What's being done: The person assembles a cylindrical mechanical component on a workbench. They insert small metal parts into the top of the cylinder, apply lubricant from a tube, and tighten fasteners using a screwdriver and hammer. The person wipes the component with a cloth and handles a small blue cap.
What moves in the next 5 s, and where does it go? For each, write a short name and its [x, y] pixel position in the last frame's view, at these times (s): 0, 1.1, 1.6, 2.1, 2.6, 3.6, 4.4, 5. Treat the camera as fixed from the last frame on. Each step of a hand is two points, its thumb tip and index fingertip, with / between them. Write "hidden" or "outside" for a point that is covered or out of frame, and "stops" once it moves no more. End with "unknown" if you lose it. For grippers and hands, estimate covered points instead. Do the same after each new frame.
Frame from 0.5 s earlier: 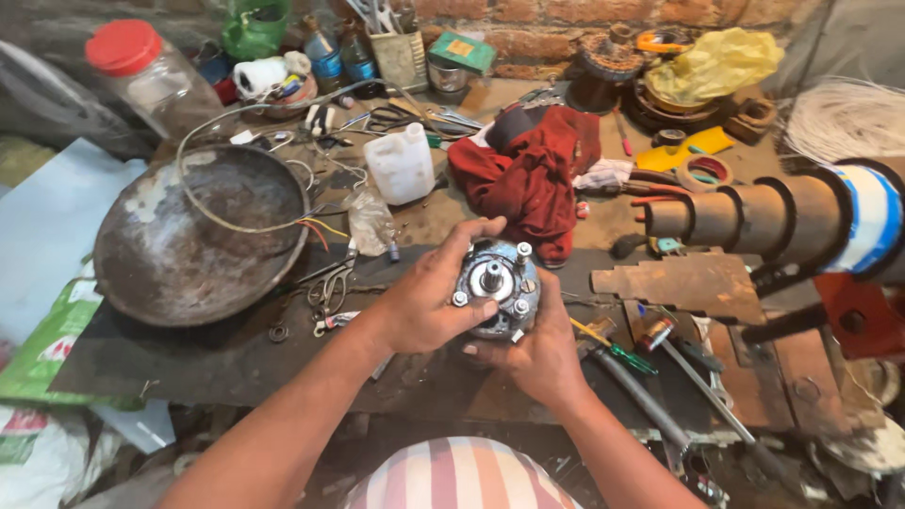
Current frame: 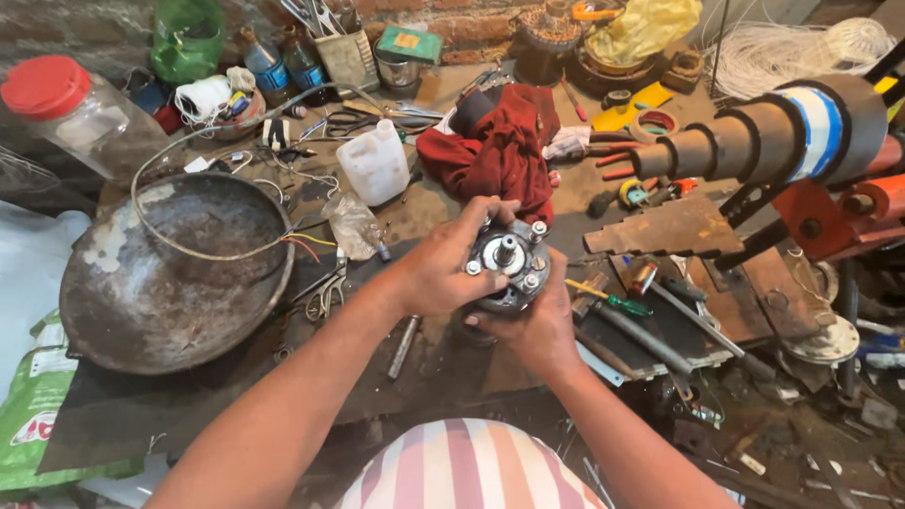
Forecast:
red cloth: [498, 151] [490, 136] [512, 142] [506, 113] [478, 102] [499, 143] [512, 145] [512, 145]
small blue cap: [383, 252] hidden hidden hidden hidden hidden [395, 263] [389, 325]
left hand: [498, 278]/[507, 206] [347, 138]/[391, 149] [525, 75]/[527, 66] [548, 42]/[546, 36] [496, 12]/[477, 19] [398, 226]/[377, 228] [402, 279]/[394, 266] [410, 354]/[408, 321]
right hand: [469, 318]/[528, 250] [493, 82]/[494, 90] [541, 70]/[492, 76] [533, 33]/[508, 27] [528, 66]/[502, 63] [507, 129]/[522, 105] [568, 392]/[572, 375] [516, 388]/[518, 362]

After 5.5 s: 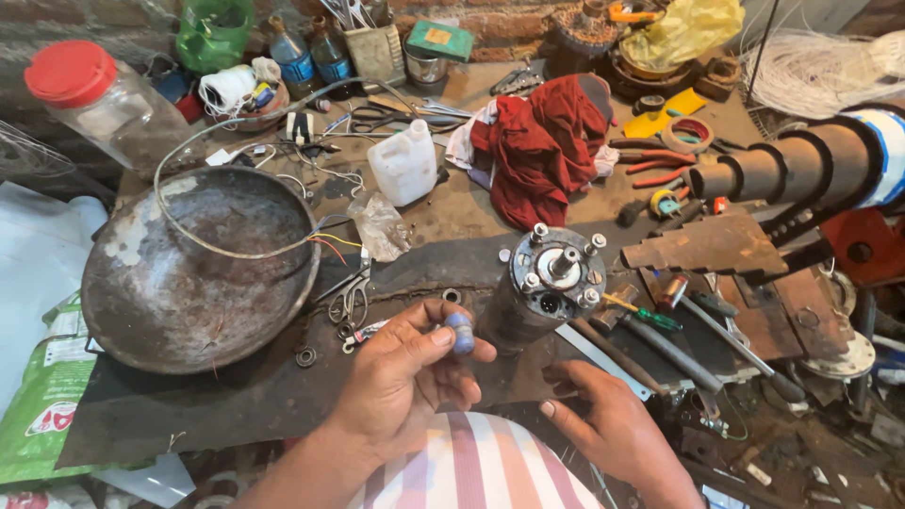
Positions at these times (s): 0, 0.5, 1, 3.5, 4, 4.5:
small blue cap: [458, 334] [388, 333] [299, 317] hidden hidden hidden
grey cable with coloured wire ends: [219, 124] [219, 124] [219, 124] [315, 72] outside outside
left hand: [443, 332]/[458, 322] [384, 338]/[385, 317] [296, 326]/[293, 301] [412, 62]/[398, 50] outside outside
right hand: [544, 408]/[547, 369] [560, 419]/[561, 385] [566, 415]/[575, 387] unknown

